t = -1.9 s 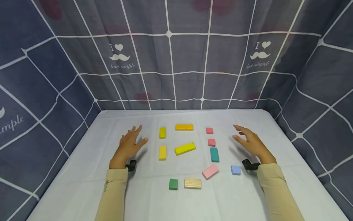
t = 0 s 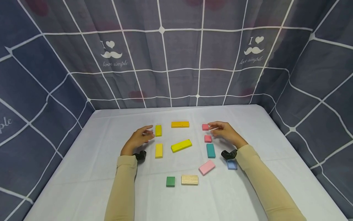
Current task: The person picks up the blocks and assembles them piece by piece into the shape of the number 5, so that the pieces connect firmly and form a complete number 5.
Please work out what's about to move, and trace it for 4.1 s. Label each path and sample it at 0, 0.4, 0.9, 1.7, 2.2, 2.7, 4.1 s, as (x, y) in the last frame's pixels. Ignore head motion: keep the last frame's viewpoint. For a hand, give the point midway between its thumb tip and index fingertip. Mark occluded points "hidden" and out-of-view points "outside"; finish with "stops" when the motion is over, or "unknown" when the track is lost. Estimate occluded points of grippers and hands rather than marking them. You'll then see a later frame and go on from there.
right hand: (209, 129) (207, 128) (205, 127) (198, 124) (194, 123) (190, 123) (185, 125)

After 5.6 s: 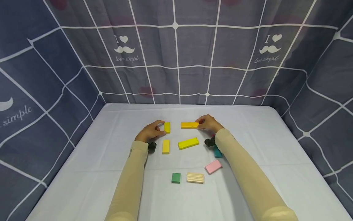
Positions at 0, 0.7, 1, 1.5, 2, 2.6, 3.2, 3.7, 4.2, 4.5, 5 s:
short bright yellow block: (167, 128) (173, 128) (175, 128) stops
left hand: (164, 129) (169, 129) (171, 129) (172, 129) stops
right hand: (196, 126) (196, 125) (197, 126) (197, 126) (197, 126) (197, 126) (196, 126) (197, 124) (199, 122) (201, 121) (208, 119)

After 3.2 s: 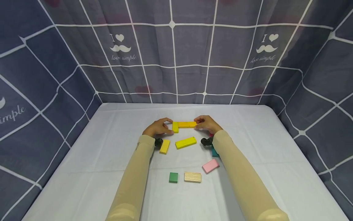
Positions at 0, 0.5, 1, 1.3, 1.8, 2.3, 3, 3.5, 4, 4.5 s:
right hand: (194, 125) (194, 123) (196, 122) (198, 120) (206, 118) (212, 119) (214, 123) (213, 125) (211, 126) (207, 125)

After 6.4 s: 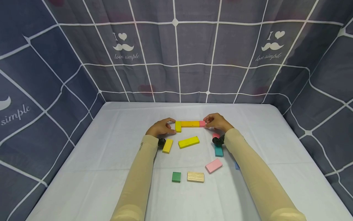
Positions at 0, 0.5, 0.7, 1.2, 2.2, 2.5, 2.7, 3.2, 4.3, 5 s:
short pale yellow block: (168, 145) (168, 145) (168, 145) (168, 145) (168, 145) (168, 145) (168, 145) (167, 146) (170, 143) (175, 141)
left hand: (174, 128) (173, 126) (172, 125) (170, 126) (166, 141) (165, 144) (165, 145) (164, 147) (167, 144) (171, 142)
right hand: (204, 124) (204, 122) (204, 122) (203, 123) (198, 132) (196, 134) (195, 136) (196, 140) (198, 141) (200, 140)

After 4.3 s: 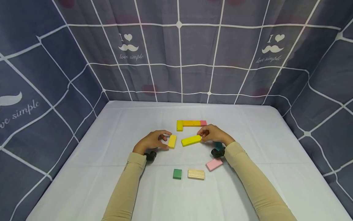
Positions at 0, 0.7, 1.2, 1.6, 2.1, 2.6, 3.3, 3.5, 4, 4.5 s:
short pale yellow block: (172, 141) (177, 139) (178, 138) stops
left hand: (168, 143) (173, 140) (174, 139) stops

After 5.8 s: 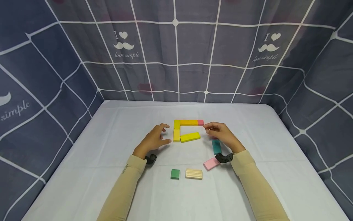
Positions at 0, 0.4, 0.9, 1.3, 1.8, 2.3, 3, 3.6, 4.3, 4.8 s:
small pink square block: hidden (217, 135) (217, 135) (217, 135) (217, 135) (217, 135) (214, 135) (210, 135) (207, 135) (205, 135)
left hand: (169, 135) (172, 144) (177, 164) (175, 173) (171, 177) stops
right hand: (205, 130) (213, 127) (219, 129) (219, 132) (220, 135) (220, 135) (216, 136) (213, 135) (209, 135) (208, 136)

